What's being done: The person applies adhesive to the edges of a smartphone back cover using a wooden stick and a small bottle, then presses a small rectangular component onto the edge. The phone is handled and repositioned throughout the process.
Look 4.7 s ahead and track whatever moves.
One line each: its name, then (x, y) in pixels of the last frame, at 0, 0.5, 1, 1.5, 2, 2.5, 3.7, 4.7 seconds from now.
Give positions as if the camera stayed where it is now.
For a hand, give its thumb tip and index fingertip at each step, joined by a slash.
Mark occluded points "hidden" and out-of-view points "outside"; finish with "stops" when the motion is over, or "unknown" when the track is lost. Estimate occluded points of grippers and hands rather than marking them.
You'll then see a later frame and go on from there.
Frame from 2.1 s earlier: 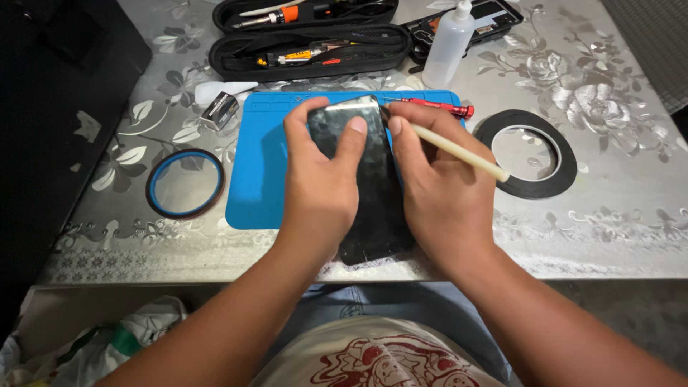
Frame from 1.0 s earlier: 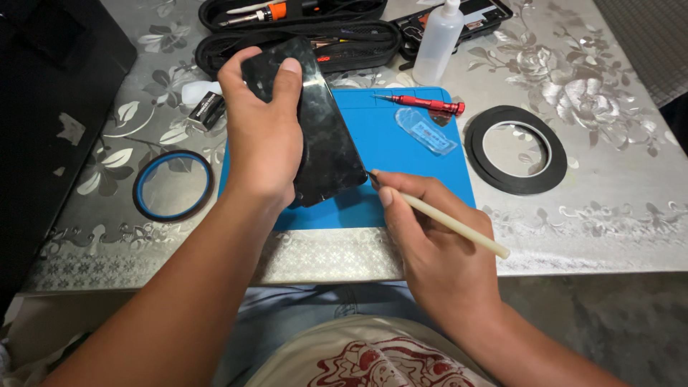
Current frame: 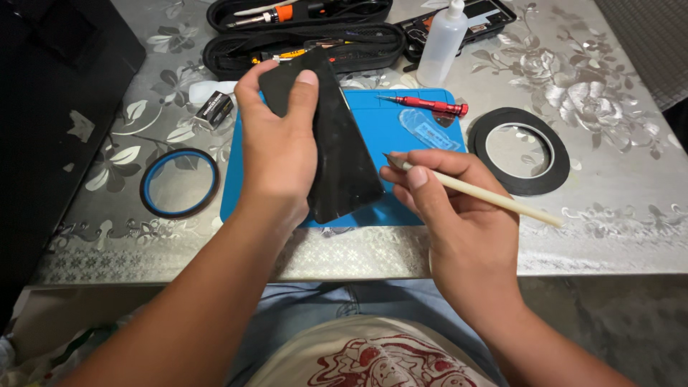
black smartphone with open back: (324, 135) (327, 135) (356, 156) (355, 157) (358, 148) (359, 147) (351, 141) (366, 147)
cream-handled craft knife: (473, 190) (469, 188) (484, 169) (492, 152) (497, 188) (491, 196) (506, 197) (504, 179)
left hand: (307, 75)/(279, 63) (287, 98)/(265, 98) (337, 153)/(297, 110) (383, 204)/(386, 109) (392, 193)/(378, 94) (395, 189)/(373, 91) (390, 170)/(356, 79) (401, 191)/(380, 91)
right hand: (419, 173)/(411, 160) (412, 169)/(410, 148) (423, 160)/(432, 137) (444, 146)/(434, 123) (431, 160)/(428, 145) (425, 158)/(425, 138) (438, 160)/(440, 151) (434, 137)/(432, 121)

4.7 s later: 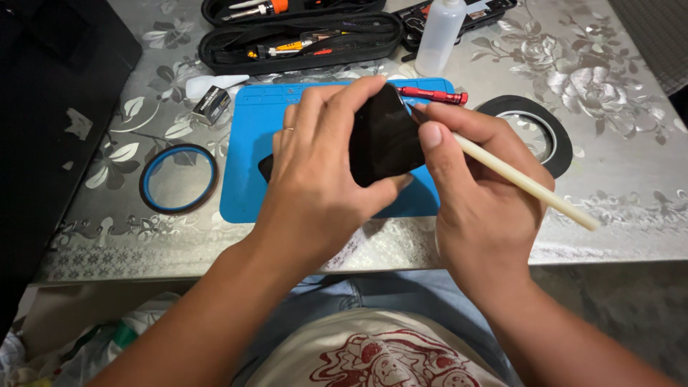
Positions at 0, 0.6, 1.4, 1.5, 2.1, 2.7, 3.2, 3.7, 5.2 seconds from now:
black smartphone with open back: (363, 140) (366, 149) (367, 149) (367, 149) (370, 153) (380, 126) (325, 130) (315, 123) (347, 124)
cream-handled craft knife: (505, 171) (497, 173) (489, 179) (489, 179) (478, 164) (515, 163) (419, 219) (427, 228) (495, 165)
left hand: (400, 184)/(376, 81) (400, 189)/(383, 88) (398, 185)/(383, 94) (399, 183)/(384, 91) (389, 198)/(387, 97) (320, 120)/(300, 115) (249, 87)/(292, 68) (259, 81)/(330, 66) (299, 75)/(370, 76)
right hand: (432, 129)/(431, 112) (425, 133)/(423, 114) (421, 134)/(424, 110) (423, 136)/(425, 113) (403, 144)/(415, 113) (452, 128)/(469, 110) (365, 197)/(372, 185) (367, 205)/(371, 182) (406, 151)/(418, 142)

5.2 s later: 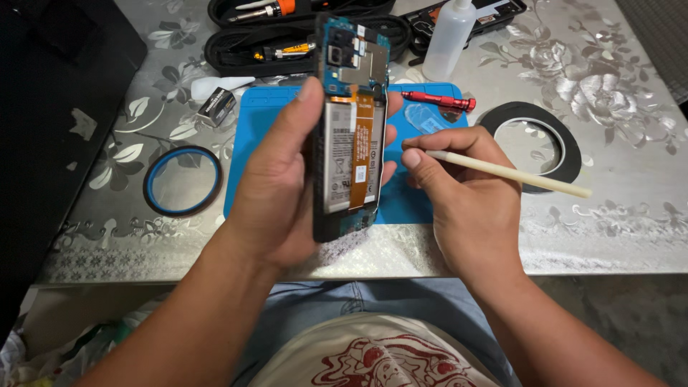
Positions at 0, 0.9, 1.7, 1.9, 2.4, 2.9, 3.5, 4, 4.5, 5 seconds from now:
black smartphone with open back: (351, 129) (367, 124) (366, 140) (366, 142) (375, 150) (377, 154) (377, 156) (379, 161) (371, 164) (376, 158)
cream-handled craft knife: (499, 171) (567, 152) (537, 159) (530, 166) (525, 162) (521, 161) (519, 163) (507, 159) (512, 154) (527, 156)
left hand: (303, 80)/(374, 81) (400, 170)/(347, 66) (387, 186)/(358, 84) (389, 189)/(361, 86) (397, 199)/(374, 97) (402, 200)/(377, 98) (401, 202)/(378, 101) (401, 208)/(379, 109) (385, 208)/(383, 111) (393, 206)/(396, 107)
right hand: (410, 156)/(422, 147) (477, 118)/(477, 97) (452, 137)/(462, 127) (446, 140)/(455, 134) (445, 131)/(454, 126) (441, 128)/(448, 123) (440, 128)/(446, 124) (430, 129)/(437, 122) (433, 132)/(441, 125) (447, 126)/(452, 113)

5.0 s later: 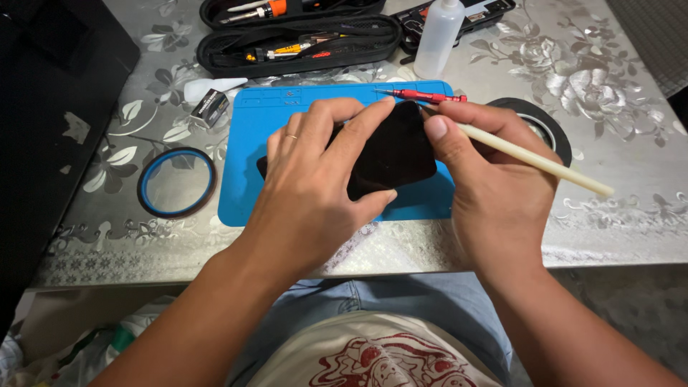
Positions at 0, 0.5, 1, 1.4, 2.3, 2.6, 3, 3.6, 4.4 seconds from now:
black smartphone with open back: (368, 156) (361, 156) (353, 146) (355, 148) (356, 148) (357, 148) (357, 149) (332, 149) (326, 151)
cream-handled craft knife: (516, 152) (522, 143) (503, 140) (497, 151) (501, 147) (504, 132) stops
left hand: (386, 204)/(386, 105) (377, 203)/(384, 105) (360, 185)/(379, 106) (362, 181)/(382, 113) (370, 164)/(383, 119) (372, 165)/(383, 121) (371, 166)/(384, 122) (378, 161)/(397, 131) (374, 152)/(399, 131)
right hand: (437, 123)/(442, 110) (437, 122)/(441, 110) (427, 127)/(432, 112) (428, 138)/(430, 122) (429, 141)/(431, 130) (433, 133)/(430, 125) (434, 134)/(429, 126) (430, 138)/(427, 128) (424, 138)/(424, 126)

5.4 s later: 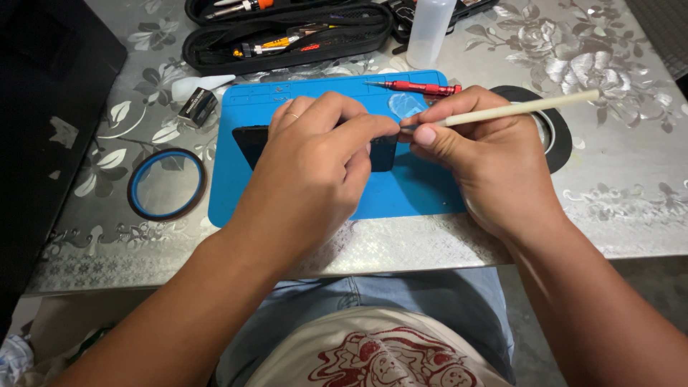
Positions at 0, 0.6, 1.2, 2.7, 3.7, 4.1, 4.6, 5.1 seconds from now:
translucent plastic squeeze bottle: (431, 26) (431, 26) (431, 26) (430, 35) (432, 89) (437, 84) (439, 76) (440, 73)
left hand: (364, 152)/(391, 127) (367, 148)/(380, 122) (410, 140)/(393, 112) (416, 134)/(410, 124) (413, 140)/(381, 80) stops
right hand: (423, 129)/(426, 121) (423, 134)/(421, 110) (460, 125)/(459, 107) (425, 68)/(433, 16) (448, 113)/(431, 72) (447, 105)/(431, 69) (451, 102)/(433, 73) (447, 99)/(430, 64)

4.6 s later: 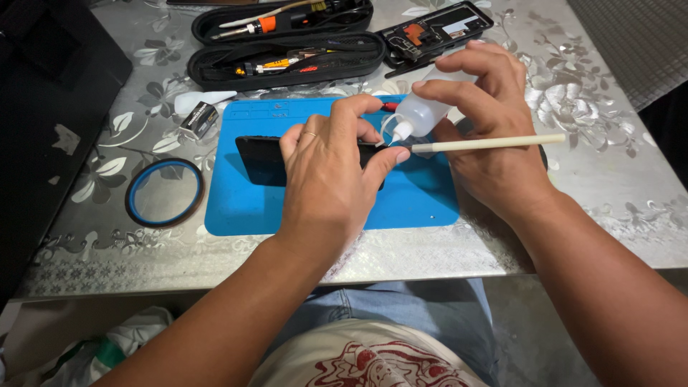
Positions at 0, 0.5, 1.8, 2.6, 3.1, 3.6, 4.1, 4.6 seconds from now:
translucent plastic squeeze bottle: (430, 102) (431, 100) (430, 92) (381, 105) stops
left hand: (405, 157)/(377, 102) (405, 157)/(377, 102) (405, 158)/(377, 103) (404, 157)/(374, 104) (396, 162)/(374, 125) (387, 168)/(384, 151) (393, 167)/(390, 153) (398, 176)/(388, 152)
right hand: (439, 125)/(424, 99) (436, 123)/(422, 91) (428, 114)/(437, 68) (419, 148)/(413, 91) (422, 156)/(419, 139) (425, 151)/(424, 137) (426, 152)/(426, 139) (433, 147)/(433, 120)

